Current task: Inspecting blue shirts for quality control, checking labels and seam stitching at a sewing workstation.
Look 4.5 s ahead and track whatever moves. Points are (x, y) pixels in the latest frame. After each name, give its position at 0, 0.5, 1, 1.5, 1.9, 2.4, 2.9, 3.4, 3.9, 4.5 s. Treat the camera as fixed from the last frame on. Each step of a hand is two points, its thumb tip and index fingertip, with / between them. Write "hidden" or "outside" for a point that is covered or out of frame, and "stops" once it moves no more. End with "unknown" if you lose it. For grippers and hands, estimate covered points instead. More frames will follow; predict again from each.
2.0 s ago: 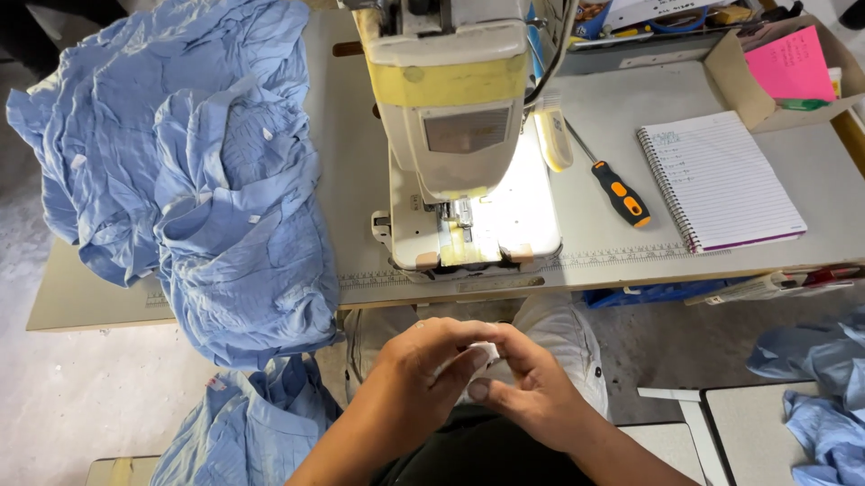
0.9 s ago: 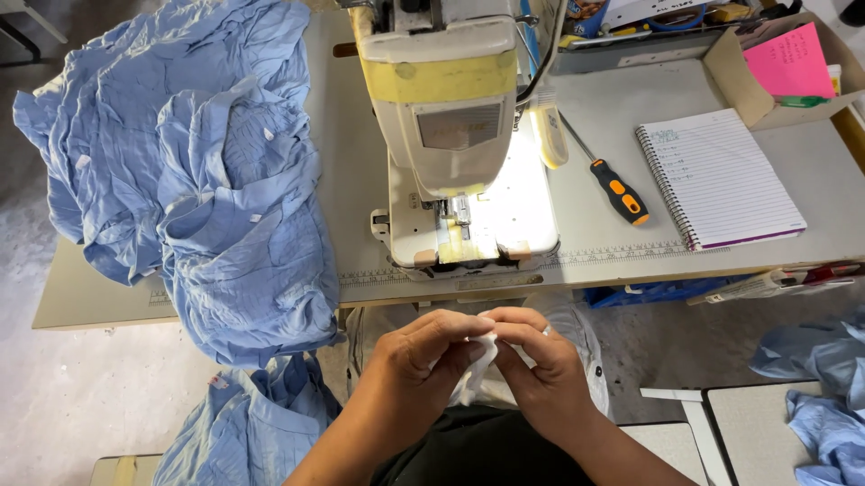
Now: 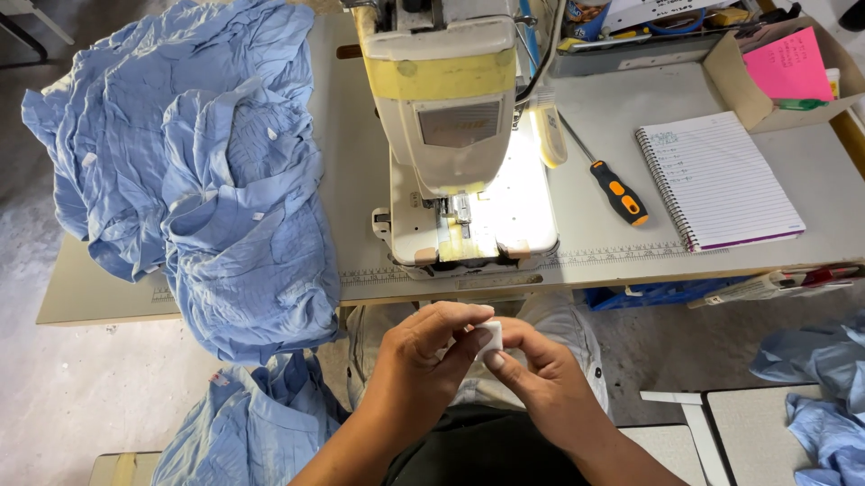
small white fabric strip: (488, 339) (473, 337) (467, 309) (476, 309) (481, 326) (472, 299) (464, 248) (469, 230) (471, 227) (474, 225)
left hand: (485, 337)/(491, 317) (460, 331)/(470, 332) (458, 308)/(460, 306) (467, 309)/(475, 304) (472, 312)/(482, 308) (459, 267)/(459, 271) (464, 254)/(462, 252) (448, 248)/(457, 238) (462, 247)/(467, 235) (463, 245)/(468, 228)
right hand: (489, 354)/(478, 353) (472, 357)/(473, 366) (462, 342)/(464, 284) (470, 339)/(468, 331) (477, 339)/(469, 334) (469, 320)/(461, 338) (466, 294)/(439, 306) (469, 281)/(452, 293) (471, 269)/(458, 286) (474, 269)/(468, 285)

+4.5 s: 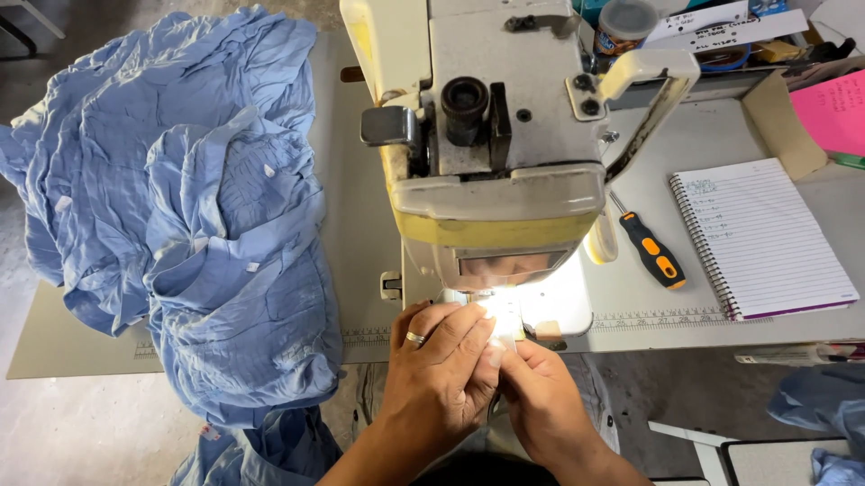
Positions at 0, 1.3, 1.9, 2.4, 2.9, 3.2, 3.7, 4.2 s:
left hand: (486, 346)/(491, 321) (370, 165)/(369, 119) (378, 83)/(372, 122) (360, 99)/(360, 136) (411, 76)/(407, 81) (408, 79)/(410, 76) (380, 79)/(382, 79) (382, 100)/(390, 125)

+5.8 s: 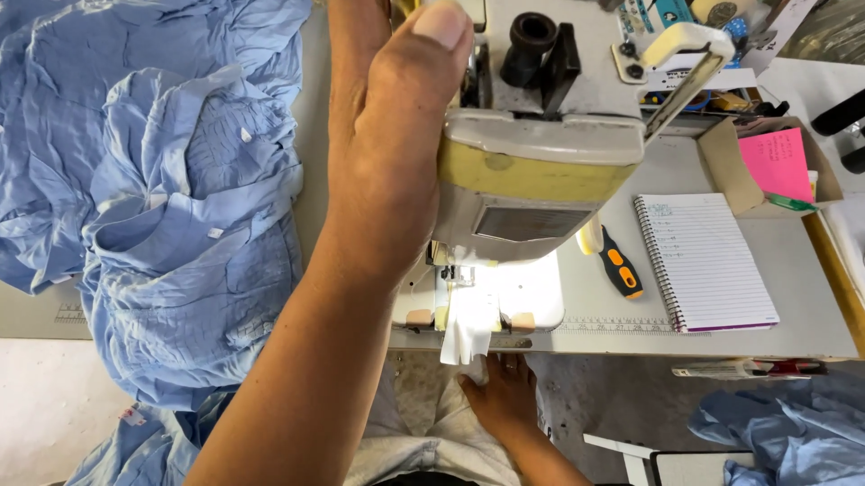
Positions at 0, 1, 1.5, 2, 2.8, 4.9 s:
small white fabric strip: (468, 325) (468, 325) (468, 325) (468, 325) (468, 325) (475, 469)
left hand: (442, 42)/(425, 27) (420, 90)/(454, 91) unknown

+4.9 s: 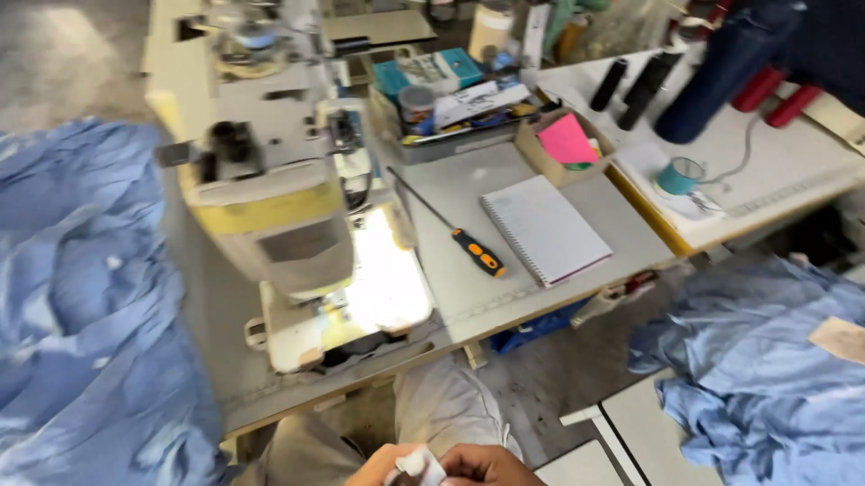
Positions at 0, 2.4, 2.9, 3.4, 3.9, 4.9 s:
light blue shirt: (101, 385) (101, 385) (101, 388) outside outside outside
left hand: (434, 460)/(423, 465) outside (123, 233)/(84, 217) outside outside outside/(137, 470)

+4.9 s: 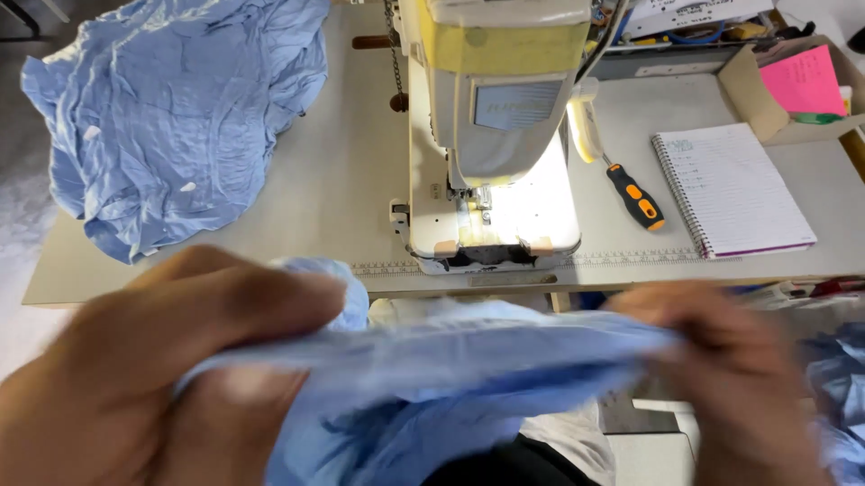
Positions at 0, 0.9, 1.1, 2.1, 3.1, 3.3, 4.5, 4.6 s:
light blue shirt: (432, 378) (486, 386) (483, 383) (489, 379) (473, 377) (471, 379) (470, 371) (468, 370)
left hand: (326, 315)/(359, 284) (388, 343)/(400, 335) (390, 341)/(399, 328) (425, 356)/(437, 343) (421, 387)/(444, 370) (420, 387)/(437, 366) (378, 341)/(384, 315) (377, 341)/(382, 314)
right hand: (638, 360)/(640, 341) (566, 411)/(577, 429) (565, 410)/(575, 429) (571, 383)/(576, 370) (531, 375)/(531, 331) (525, 378)/(515, 365) (543, 366)/(524, 363) (548, 367)/(525, 360)

